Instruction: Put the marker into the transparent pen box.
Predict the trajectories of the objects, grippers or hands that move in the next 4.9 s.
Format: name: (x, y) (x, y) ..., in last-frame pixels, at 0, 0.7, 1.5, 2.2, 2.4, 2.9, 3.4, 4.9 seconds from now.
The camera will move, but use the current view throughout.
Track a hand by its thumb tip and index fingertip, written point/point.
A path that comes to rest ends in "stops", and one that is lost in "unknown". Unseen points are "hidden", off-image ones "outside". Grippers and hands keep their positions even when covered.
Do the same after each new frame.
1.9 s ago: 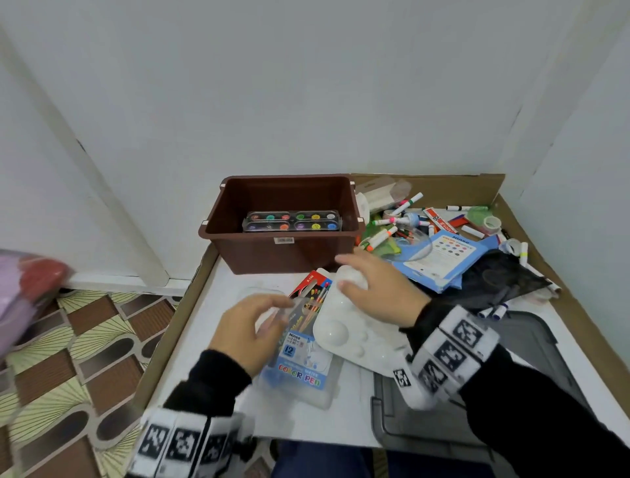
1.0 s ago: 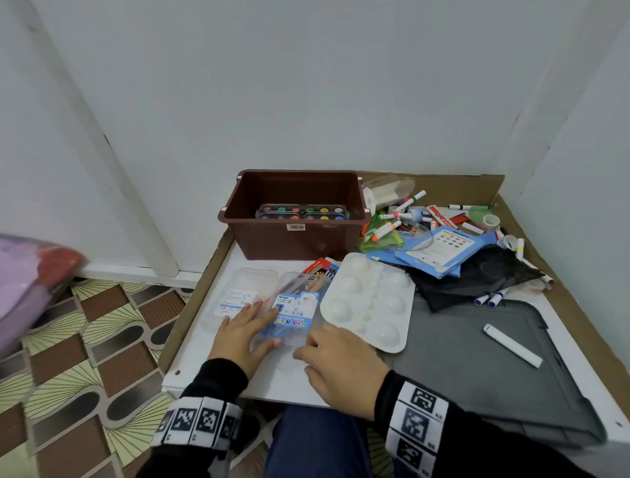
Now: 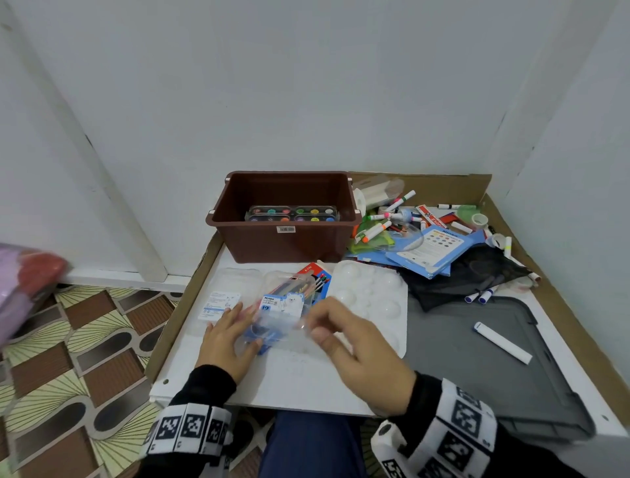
clear ribbed crayon tray: (295, 330) (446, 344) (444, 365) (435, 355) (436, 352) (443, 348) (440, 345) (444, 370)
left hand: (257, 338)/(255, 302) (405, 329)/(405, 319) (401, 340)/(405, 319) (410, 351)/(405, 313) (417, 353)/(408, 308) (421, 350)/(409, 305) (417, 344)/(410, 305) (471, 198)/(472, 201)
right hand: (311, 329)/(304, 334) (433, 368)/(431, 367) (489, 385)/(477, 358) (483, 377)/(469, 357) (482, 373)/(468, 349) (506, 374)/(496, 349) (509, 369)/(501, 344) (500, 219)/(504, 220)

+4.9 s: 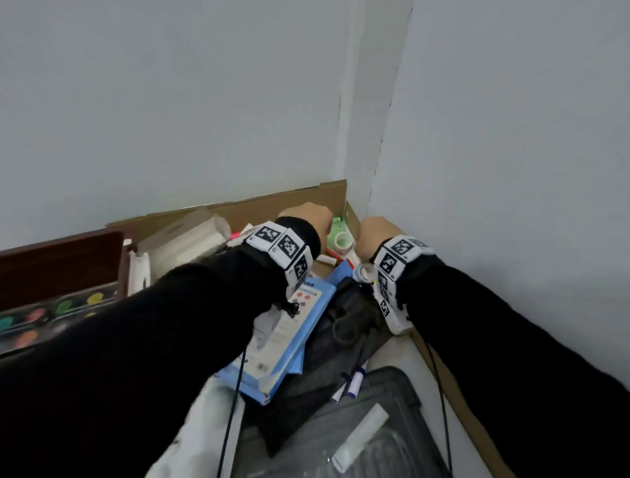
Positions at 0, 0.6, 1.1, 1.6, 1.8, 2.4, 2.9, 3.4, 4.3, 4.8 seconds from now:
brown crayon: hidden hidden (317, 206) outside outside outside outside outside outside outside
white crayon: hidden hidden (373, 243) (422, 474) outside outside outside outside outside outside
black mesh pouch: (330, 350) (330, 350) (330, 350) (330, 350) (330, 350) (330, 350) (330, 350) (330, 350) (330, 350) (342, 327)
left hand: (319, 230)/(324, 229) (334, 256)/(323, 253) (326, 200)/(324, 197) outside outside outside outside outside outside (340, 419)/(317, 337)
right hand: (362, 243)/(366, 248) (352, 252)/(356, 249) (368, 223)/(375, 231) (434, 473)/(425, 472) outside outside outside outside outside (407, 442)/(401, 408)

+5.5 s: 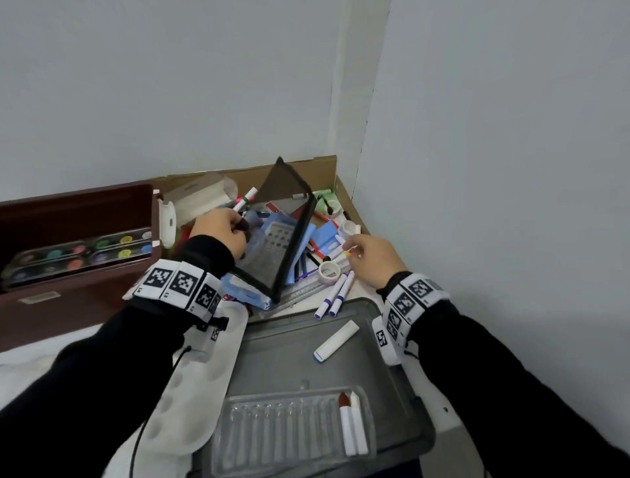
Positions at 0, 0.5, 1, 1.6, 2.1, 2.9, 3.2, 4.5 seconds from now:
yellow crayon: hidden hidden (337, 238) (304, 292) (313, 412) (319, 415) (323, 420) (327, 403)
black crayon: hidden hidden (345, 235) (370, 302) (346, 409) (333, 417) (334, 420) (338, 402)
black mesh pouch: (276, 229) (265, 246) (260, 231) stops
blue color pencil box: (271, 251) (286, 263) stops
left hand: (237, 230)/(250, 230) (245, 236)/(252, 213) (332, 244)/(333, 223) (301, 305)/(303, 299) (313, 423)/(316, 398) (322, 418)/(326, 381) (323, 418)/(326, 390) (303, 277)/(311, 273)
right hand: (355, 253)/(342, 248) (348, 253)/(338, 249) (343, 243)/(344, 236) (365, 316)/(365, 314) (338, 421)/(339, 408) (334, 431)/(331, 389) (336, 437)/(331, 392) (352, 276)/(348, 267)

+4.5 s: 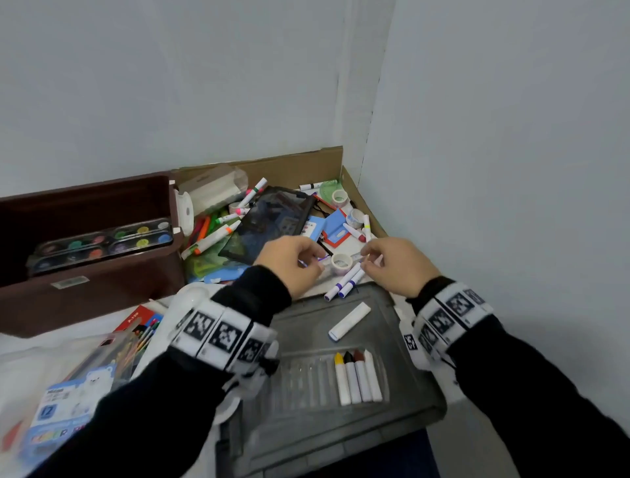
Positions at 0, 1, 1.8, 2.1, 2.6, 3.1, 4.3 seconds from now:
red crayon: (354, 233) (358, 202) (354, 217) (358, 221) (374, 207) (308, 250) (380, 232)
black mesh pouch: (270, 223) (318, 250) (344, 236) (344, 238) (319, 262) stops
blue color pencil box: (307, 232) hidden (276, 218) (245, 195) (318, 235) (335, 238) (335, 238)
plain blue flat box: (228, 273) (228, 273) (228, 273) (228, 273) (228, 273) (274, 248) (261, 257)
left hand: (319, 260)/(326, 257) (319, 247)/(305, 227) (238, 228)/(242, 226) (214, 212)/(215, 216) (303, 262)/(311, 234) (271, 269)/(268, 247) (281, 215)/(275, 214)
right hand: (363, 260)/(359, 253) (364, 202)/(369, 208) (365, 219)/(359, 230) (371, 223)/(364, 234) (383, 214)/(374, 219) (319, 245)/(325, 256) (379, 236)/(384, 230)

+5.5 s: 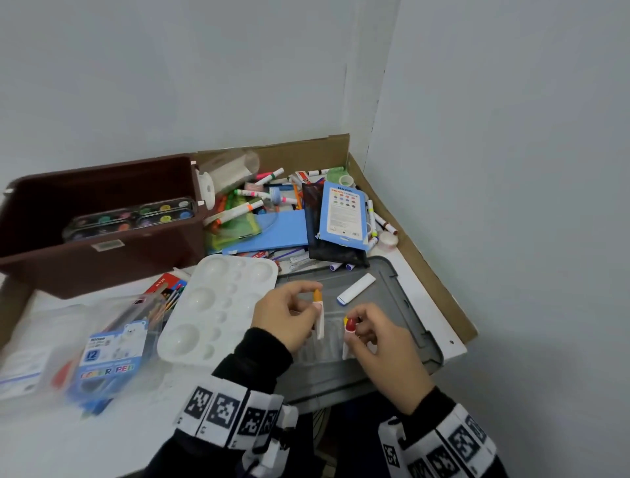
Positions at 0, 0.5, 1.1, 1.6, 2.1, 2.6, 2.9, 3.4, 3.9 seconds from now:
orange crayon: (319, 313) (323, 331) (330, 343) stops
black mesh pouch: (328, 232) (328, 232) (328, 232) (328, 232) (328, 232) (328, 232) (319, 216) (341, 177) (338, 179)
blue color pencil box: (344, 215) (344, 215) (344, 215) (344, 215) (344, 215) (344, 215) (342, 209) (345, 196) (342, 197)
plain blue flat box: (273, 232) (273, 232) (273, 232) (273, 232) (273, 232) (273, 232) (290, 226) (286, 197) (256, 167)
left hand: (317, 302)/(327, 287) (326, 321)/(329, 307) (328, 333)/(328, 316) (326, 334)/(330, 312) (334, 345)/(333, 333) (296, 260)/(297, 254) (288, 240)/(288, 213) (281, 201)/(283, 191) (244, 158)/(242, 161)
right hand: (343, 333)/(346, 327) (338, 342)/(336, 311) (343, 349)/(332, 320) (344, 349)/(334, 319) (343, 347)/(334, 319) (338, 269)/(336, 242) (327, 249)/(318, 212) (357, 179)/(352, 164) (351, 181)/(344, 167)

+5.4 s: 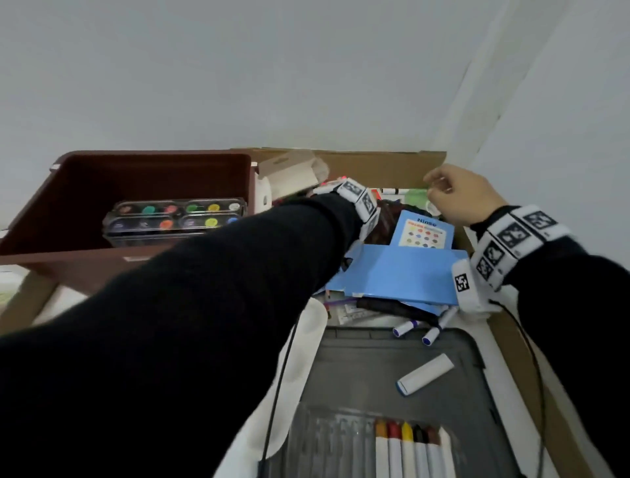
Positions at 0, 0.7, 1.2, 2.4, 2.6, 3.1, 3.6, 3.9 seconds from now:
green crayon: hidden hidden hidden (434, 198) (431, 217) (431, 219) (437, 219) (449, 213)
right hand: (431, 187)/(422, 179) (392, 204)/(388, 208) (369, 201)/(365, 202) (433, 203)/(438, 199) (430, 221)/(437, 218) (426, 221)/(433, 218) (430, 222)/(432, 216) (441, 216)/(444, 211)

